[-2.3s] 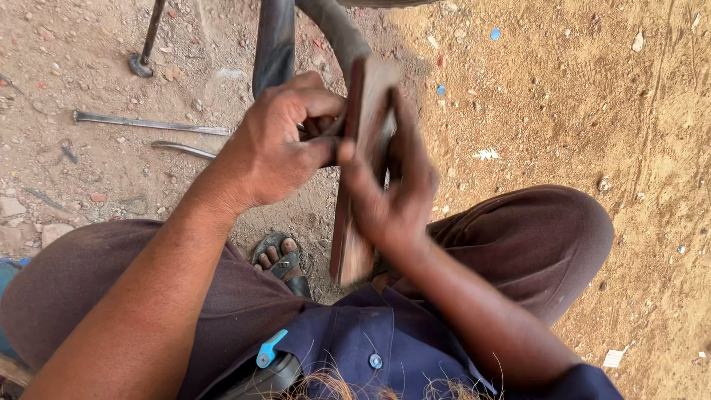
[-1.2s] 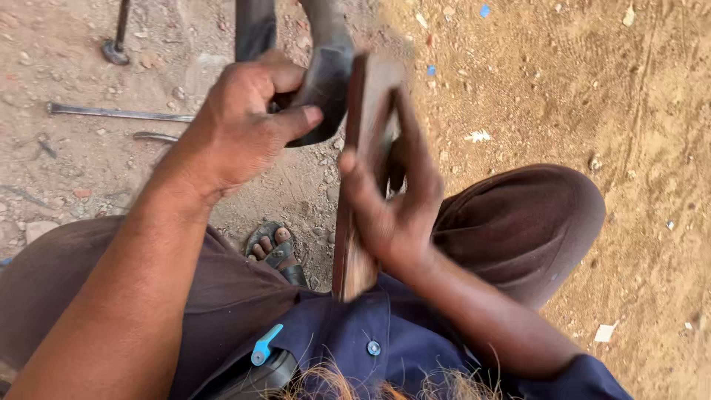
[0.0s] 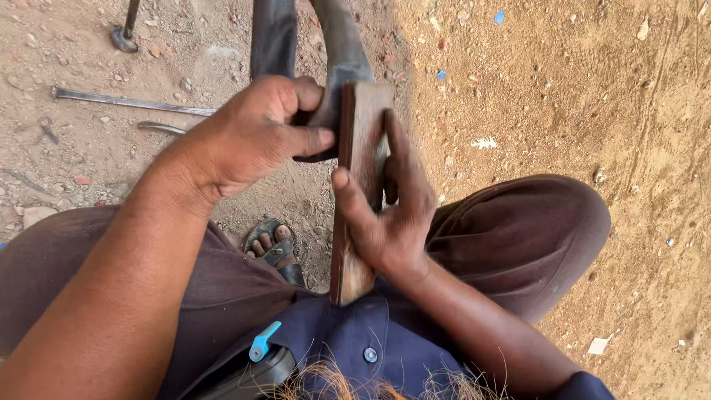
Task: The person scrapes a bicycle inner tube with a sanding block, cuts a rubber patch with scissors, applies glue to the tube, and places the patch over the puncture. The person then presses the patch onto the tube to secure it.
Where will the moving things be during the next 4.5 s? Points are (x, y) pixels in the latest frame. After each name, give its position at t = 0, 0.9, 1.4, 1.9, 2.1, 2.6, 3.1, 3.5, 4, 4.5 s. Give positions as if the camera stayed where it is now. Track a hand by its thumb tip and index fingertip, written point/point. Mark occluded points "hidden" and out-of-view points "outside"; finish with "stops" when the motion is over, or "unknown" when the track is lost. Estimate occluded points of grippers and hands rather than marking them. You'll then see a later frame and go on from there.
black bicycle inner tube: (339, 76) (334, 90) (334, 97) (342, 84) (335, 81) (326, 78) (357, 62) (360, 56) (345, 89) (323, 86)
wooden sanding block: (360, 191) (377, 72) (401, 76) (375, 178) (382, 52) (402, 81) (367, 196) (366, 191) (379, 84) (387, 68)
left hand: (336, 144)/(338, 135) (329, 155)/(339, 142) (320, 150)/(333, 133) (321, 150)/(350, 118) (326, 156)/(336, 137) (320, 146)/(344, 111) (327, 161)/(354, 126) (340, 166)/(374, 109) (325, 160)/(342, 117) (316, 143)/(339, 112)
right hand: (366, 112)/(417, 74) (391, 92)/(440, 48) (412, 87)/(466, 44) (400, 58)/(448, 21) (417, 33)/outside (416, 66)/(449, 27) (385, 105)/(441, 56) (380, 91)/(438, 42) (391, 69)/(435, 29) (419, 15)/(430, 44)

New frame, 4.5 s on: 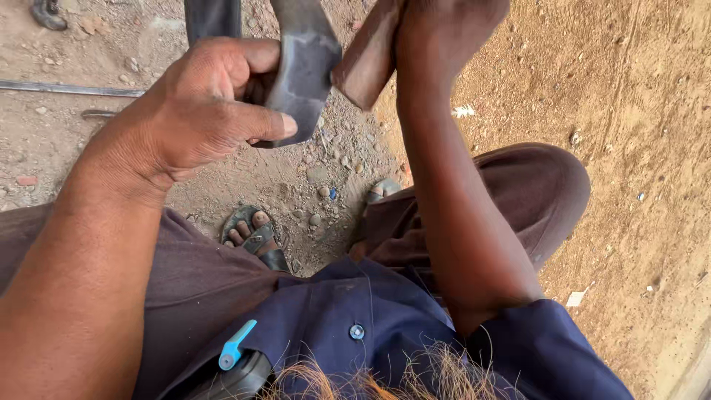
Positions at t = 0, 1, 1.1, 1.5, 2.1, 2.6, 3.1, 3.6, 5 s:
black bicycle inner tube: (306, 69) (324, 74) (306, 69) (312, 57) (331, 43) (307, 52) (292, 63) (284, 51) (286, 30)
wooden sanding block: (372, 50) (352, 102) (354, 44) (365, 40) (349, 180) (340, 62) (344, 35) (353, 92) (320, 43)
left hand: (300, 129)/(323, 96) (316, 148)/(343, 101) (306, 136)/(329, 98) (297, 126)/(303, 112) (313, 123)/(312, 118) (297, 127)/(305, 109) (281, 118)/(301, 80) (276, 123)/(294, 82) (291, 100)/(277, 78)
right hand: outside/(416, 23) (363, 47)/(403, 44) (389, 9)/(432, 6) (378, 43)/outside (351, 117)/(411, 66) outside/(391, 2) outside (350, 55)/(400, 13) outside

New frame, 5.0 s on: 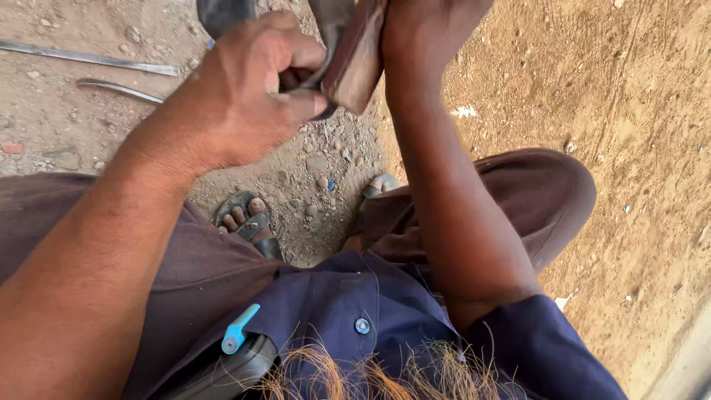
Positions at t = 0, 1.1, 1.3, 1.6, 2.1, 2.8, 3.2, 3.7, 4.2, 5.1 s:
black bicycle inner tube: (327, 39) (345, 45) (325, 30) (308, 44) (314, 24) (315, 44) (313, 45) (323, 23) (344, 7) (312, 45)
wooden sanding block: (358, 53) (362, 93) (371, 55) (350, 16) (372, 46) (358, 11) (352, 22) (386, 68) (345, 153) (338, 47)
left hand: (323, 103)/(312, 82) (314, 103)/(325, 81) (296, 91)/(305, 63) (307, 92)/(317, 58) (292, 89)/(307, 48) (310, 91)/(317, 50) (309, 84)/(297, 69) (308, 80)/(313, 44) (319, 94)/(306, 92) (285, 105)/(295, 70)
right hand: outside/(419, 10) (375, 46)/(424, 1) (405, 17)/outside (398, 20)/outside outside outside outside (404, 14)/(430, 0) (358, 54)/(411, 0) outside

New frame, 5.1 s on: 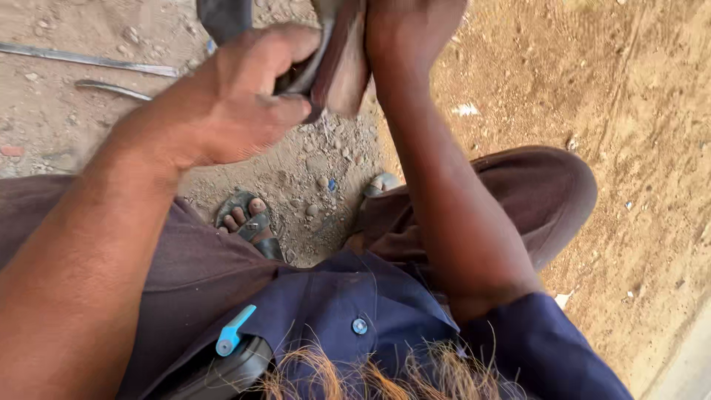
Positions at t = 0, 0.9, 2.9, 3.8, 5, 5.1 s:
black bicycle inner tube: (319, 50) (312, 47) (351, 68) (309, 53) (261, 27) (261, 27)
wooden sanding block: (344, 53) (364, 35) hidden (446, 93) (249, 155) (265, 152)
blue wooden toolbox: hidden hidden (52, 336) (52, 336) outside outside
left hand: (290, 109)/(301, 75) (293, 97)/(309, 51) (322, 124)/(356, 68) (283, 116)/(324, 95) (57, 307)/(73, 279) (119, 347)/(112, 317)
right hand: outside/(408, 4) outside/(436, 7) unknown

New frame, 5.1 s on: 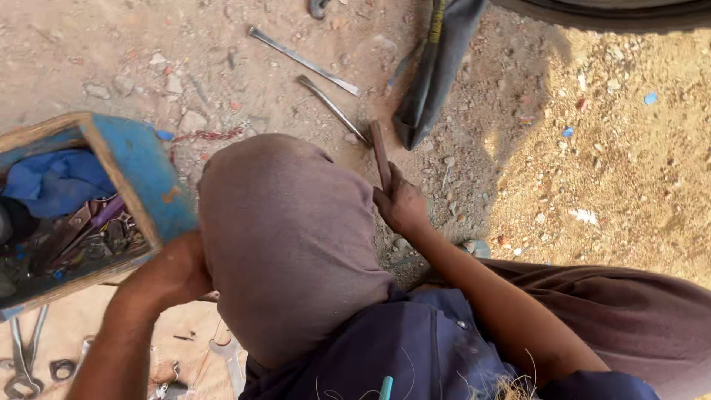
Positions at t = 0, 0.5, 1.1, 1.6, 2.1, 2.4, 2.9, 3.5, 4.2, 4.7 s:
wooden sanding block: (381, 158) hidden hidden hidden hidden hidden hidden hidden hidden (313, 194)
blue wooden toolbox: (78, 206) outside stops
large metal scissors: (67, 237) (88, 245) (103, 251) (87, 218) (277, 250) (340, 247) (393, 250) (400, 249) (435, 146) (345, 170)
small dark rubber patch: hidden hidden hidden hidden hidden hidden hidden hidden (18, 217) (256, 35)
left hand: (231, 271)/(230, 246) (55, 226)/(35, 217) (95, 272)/(92, 249) (80, 262)/(73, 247) (223, 233)/(216, 225) (76, 233)/(68, 211) (83, 246)/(63, 239) (84, 248)/(66, 226) (48, 219)/(9, 203) (254, 46)/outside
right hand: (378, 199)/(398, 166) (360, 221)/(366, 199) (379, 202)/(383, 186) (356, 133)/(360, 119) (329, 245)/(299, 186) (383, 244)/(366, 217) (448, 232)/(427, 251) (442, 259)/(420, 249) (429, 212)/(435, 219) (354, 244)/(388, 214)

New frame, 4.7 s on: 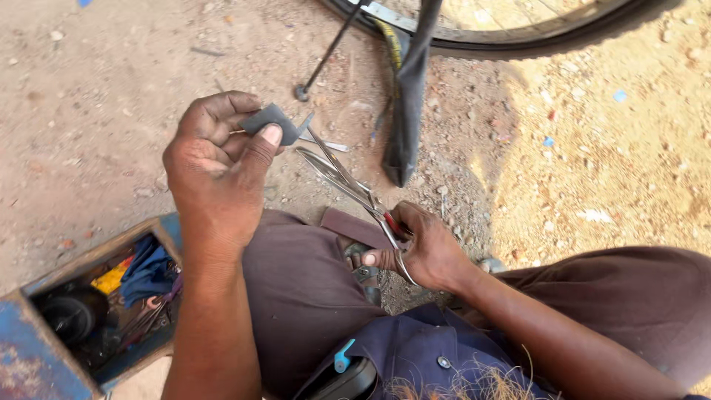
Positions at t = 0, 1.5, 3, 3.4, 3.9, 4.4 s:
large metal scissors: (372, 206) (419, 202) (413, 205) (422, 204) (415, 206) (421, 200)
small dark rubber patch: (272, 124) (362, 138) (381, 152) (370, 150) (376, 147) (376, 150)
left hand: (272, 131)/(254, 102) (371, 150)/(361, 111) (382, 166)/(380, 138) (377, 158)/(372, 131) (377, 161)/(370, 132) (371, 151)/(372, 130)
right hand: (381, 266)/(415, 239) (401, 259)/(440, 243) (406, 266)/(438, 237) (407, 257)/(447, 250) (401, 266)/(437, 234) (406, 249)/(439, 247)

